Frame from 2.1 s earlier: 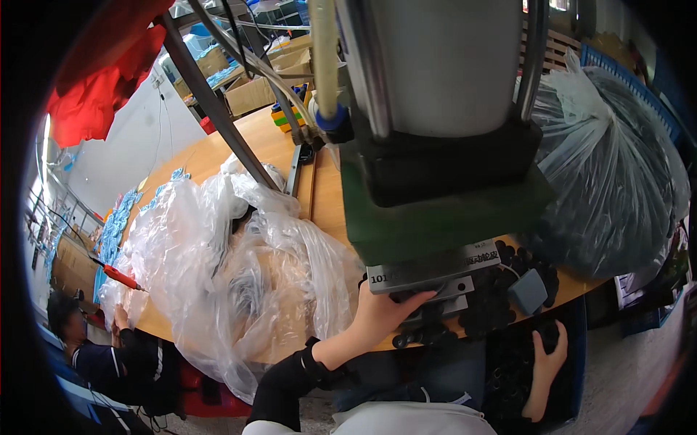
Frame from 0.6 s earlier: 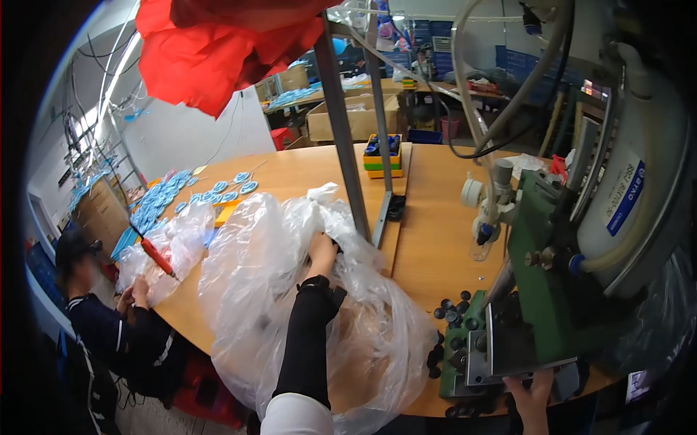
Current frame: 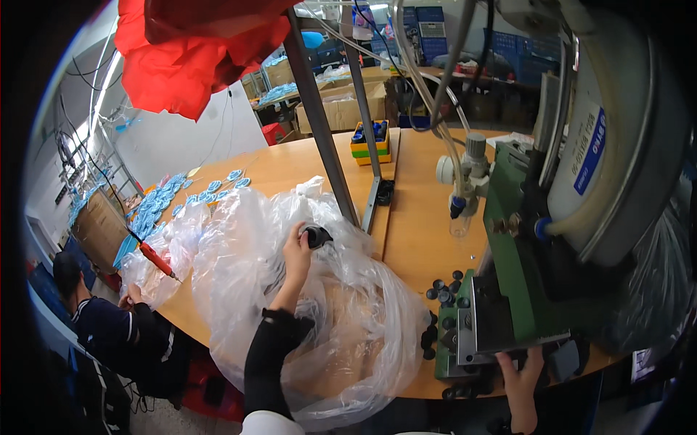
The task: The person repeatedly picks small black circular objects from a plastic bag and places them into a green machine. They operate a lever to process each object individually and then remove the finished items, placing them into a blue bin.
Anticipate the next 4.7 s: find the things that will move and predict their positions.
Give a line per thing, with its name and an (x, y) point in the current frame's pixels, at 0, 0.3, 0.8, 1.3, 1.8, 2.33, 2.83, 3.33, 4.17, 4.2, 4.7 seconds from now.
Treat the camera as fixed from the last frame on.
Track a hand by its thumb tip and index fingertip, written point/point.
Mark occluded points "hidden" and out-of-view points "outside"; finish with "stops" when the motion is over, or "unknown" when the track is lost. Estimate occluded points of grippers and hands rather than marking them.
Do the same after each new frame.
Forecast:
small black wheel: (518, 357) (563, 369) (577, 408) hidden hidden hidden hidden hidden hidden hidden hidden
small black wheel: (315, 236) (396, 319) (477, 350) (476, 352) (495, 357) (514, 362) (529, 365) (507, 354) hidden hidden hidden
small black wheel: hidden hidden hidden hidden hidden (296, 240) (329, 272) (443, 354) (476, 357) (477, 358) hidden
left hand: (311, 235)/(309, 225) (386, 322)/(394, 304) (498, 355)/(492, 335) (501, 356)/(494, 338) (340, 287)/(342, 277) (322, 242)/(316, 236) (341, 281)/(329, 262) (444, 375)/(441, 338) (505, 354)/(498, 340) (505, 353)/(499, 340) (411, 356)/(401, 337)
right hand: (503, 355)/(524, 333) (557, 373)/(573, 356) (572, 406)/(586, 400) (556, 373)/(573, 354) (556, 366)/(573, 349) (557, 375)/(573, 361) (513, 372)/(533, 348) (494, 349)/(514, 328) (564, 422)/(582, 418) (567, 418)/(585, 413) (553, 364)/(567, 348)

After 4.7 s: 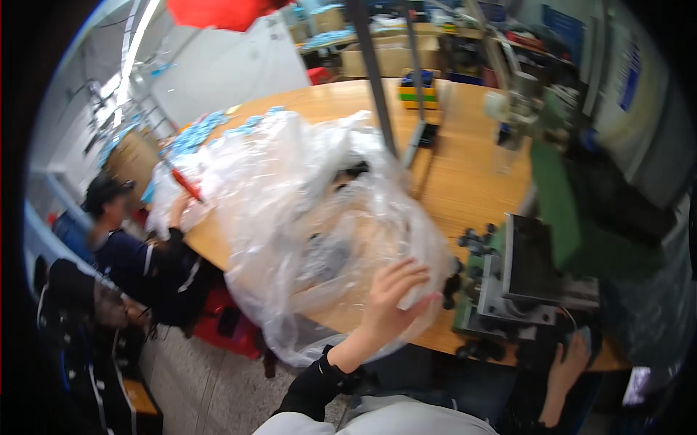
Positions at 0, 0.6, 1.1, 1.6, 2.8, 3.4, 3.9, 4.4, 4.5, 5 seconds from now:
clear plastic bag of black wheels: (332, 234) (341, 231) (349, 228) (332, 234) (345, 227) (334, 232) (348, 237) (330, 242) (327, 243) (316, 244)
left hand: (429, 297)/(423, 274) (260, 209)/(256, 204) (269, 219)/(284, 214) (263, 285)/(249, 269) (275, 255)/(283, 250) (297, 202)/(284, 188) (288, 209)/(294, 203) (312, 252)/(320, 235) (307, 280)/(316, 263) (350, 256)/(355, 243)
right hand: (562, 346)/(578, 333) (422, 370)/(425, 351) (350, 205)/(357, 180) (345, 155)/(355, 143) (343, 157)/(358, 134) (332, 175)/(329, 145) (391, 194)/(385, 193) (366, 206)/(365, 192) (366, 247)/(362, 233) (376, 281)/(373, 262)

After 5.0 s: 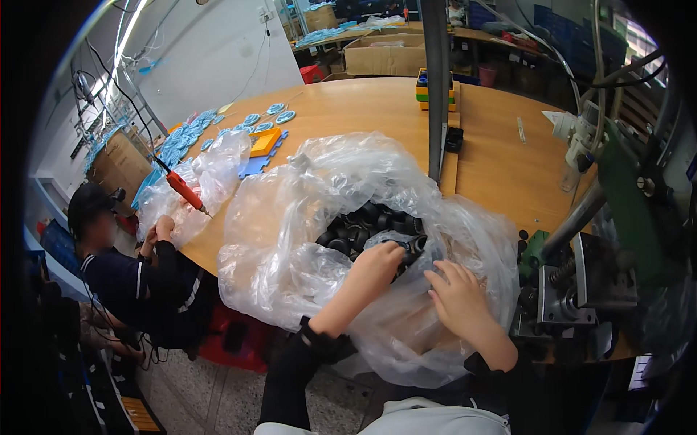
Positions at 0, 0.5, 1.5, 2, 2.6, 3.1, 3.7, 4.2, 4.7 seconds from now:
clear plastic bag of black wheels: (365, 259) (395, 258) stops
small black wheel: hidden hidden (573, 309) (571, 311) (589, 375) hidden hidden hidden hidden
small black wheel: (404, 257) (378, 248) (544, 311) (524, 303) (548, 315) (554, 312) (571, 321) (583, 328) (575, 319)
small black wheel: hidden hidden hidden hidden hidden hidden hidden (379, 250) (484, 290)
left hand: (398, 270)/(403, 256) (376, 243)/(377, 228) (547, 321)/(553, 305) (521, 309)/(517, 282) (559, 319)/(560, 302) (572, 314)/(569, 298) (445, 278)/(445, 263) (378, 254)/(379, 234) (474, 299)/(472, 268)
right hand: (435, 297)/(432, 277) (518, 374)/(522, 354) (469, 365)/(475, 339) (558, 302)/(572, 284) (581, 374)/(599, 363) (577, 395)/(592, 390) (592, 341)/(603, 330) (580, 331)/(589, 314) (560, 318)/(578, 300)

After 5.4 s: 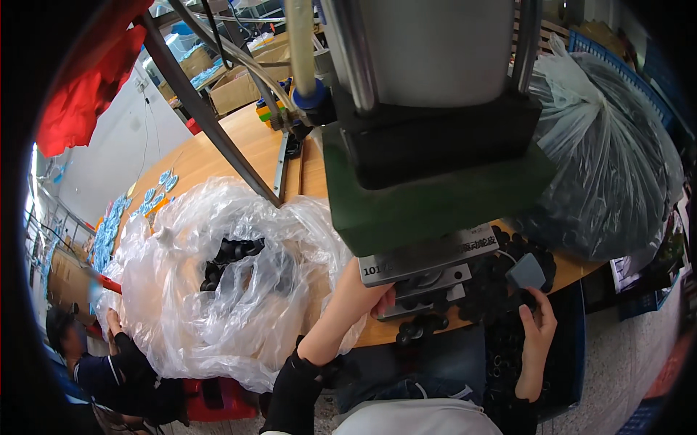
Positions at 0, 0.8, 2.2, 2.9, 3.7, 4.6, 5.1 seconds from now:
small black wheel: (352, 288) (401, 286) (447, 281) (563, 336) hidden hidden hidden
small black wheel: hidden hidden (247, 261) (403, 295) (404, 292) (428, 278) (428, 278)
small black wheel: hidden hidden hidden hidden hidden (251, 261) (384, 298)
left hand: (395, 274)/(390, 264) (431, 281)/(421, 274) (270, 264)/(251, 255) (423, 294)/(411, 272) (433, 294)/(416, 264) (261, 266)/(248, 248) (405, 302)/(386, 262)
right hand: (524, 306)/(532, 290) (550, 311)/(567, 299) (431, 275)/(443, 255) (557, 333)/(567, 324) (514, 280)/(523, 260) (534, 431)/(524, 434) (485, 280)/(488, 261)

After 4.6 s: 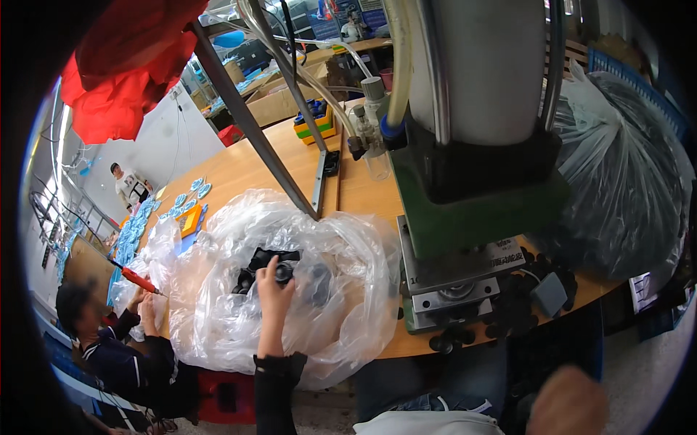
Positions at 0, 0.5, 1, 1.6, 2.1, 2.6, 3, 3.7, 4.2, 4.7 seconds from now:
small black wheel: (455, 289) (455, 289) (472, 292) hidden hidden hidden hidden hidden hidden hidden
small black wheel: (282, 273) (413, 309) (412, 307) hidden hidden hidden (484, 281) (561, 310) (573, 344) hidden
small black wheel: hidden hidden hidden hidden hidden hidden (272, 257) (415, 303) (427, 298) hidden
left hand: (291, 279)/(279, 261) (431, 313)/(415, 276) (422, 318)/(406, 286) (464, 297)/(453, 275) (349, 306)/(342, 295) (281, 265)/(277, 261) (280, 272)/(279, 259) (418, 322)/(404, 287) (454, 293)/(445, 282) (464, 292)/(452, 269)
right hand: (549, 430)/(539, 432) (504, 295)/(507, 277) (460, 294)/(476, 267) (547, 320)/(565, 306) (540, 293)/(547, 274) (519, 290)/(530, 263) (452, 285)/(464, 258) (555, 311)/(566, 295) (568, 339)/(578, 335) (555, 319)/(571, 307)

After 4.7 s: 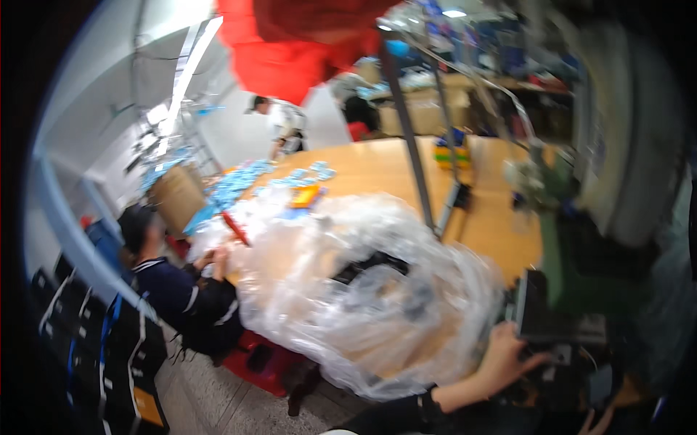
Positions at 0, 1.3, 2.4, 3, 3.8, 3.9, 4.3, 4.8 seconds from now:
small black wheel: hidden (368, 260) (507, 354) hidden hidden hidden hidden (598, 434)
small black wheel: hidden hidden hidden hidden (406, 276) (405, 277) (386, 274) (510, 356)
left hand: (539, 357)/(539, 333) (378, 267)/(364, 251) (528, 361)/(524, 344) (492, 355)/(490, 328) (400, 284)/(401, 276) (399, 284)/(401, 276) (398, 279)/(391, 264) (527, 367)/(525, 340)
right hand: (592, 411)/(609, 405) (543, 343)/(559, 328) outside (582, 378)/(593, 368) (556, 346)/(563, 330) (551, 344)/(559, 330) (574, 370)/(589, 351) (598, 429)/(608, 423)

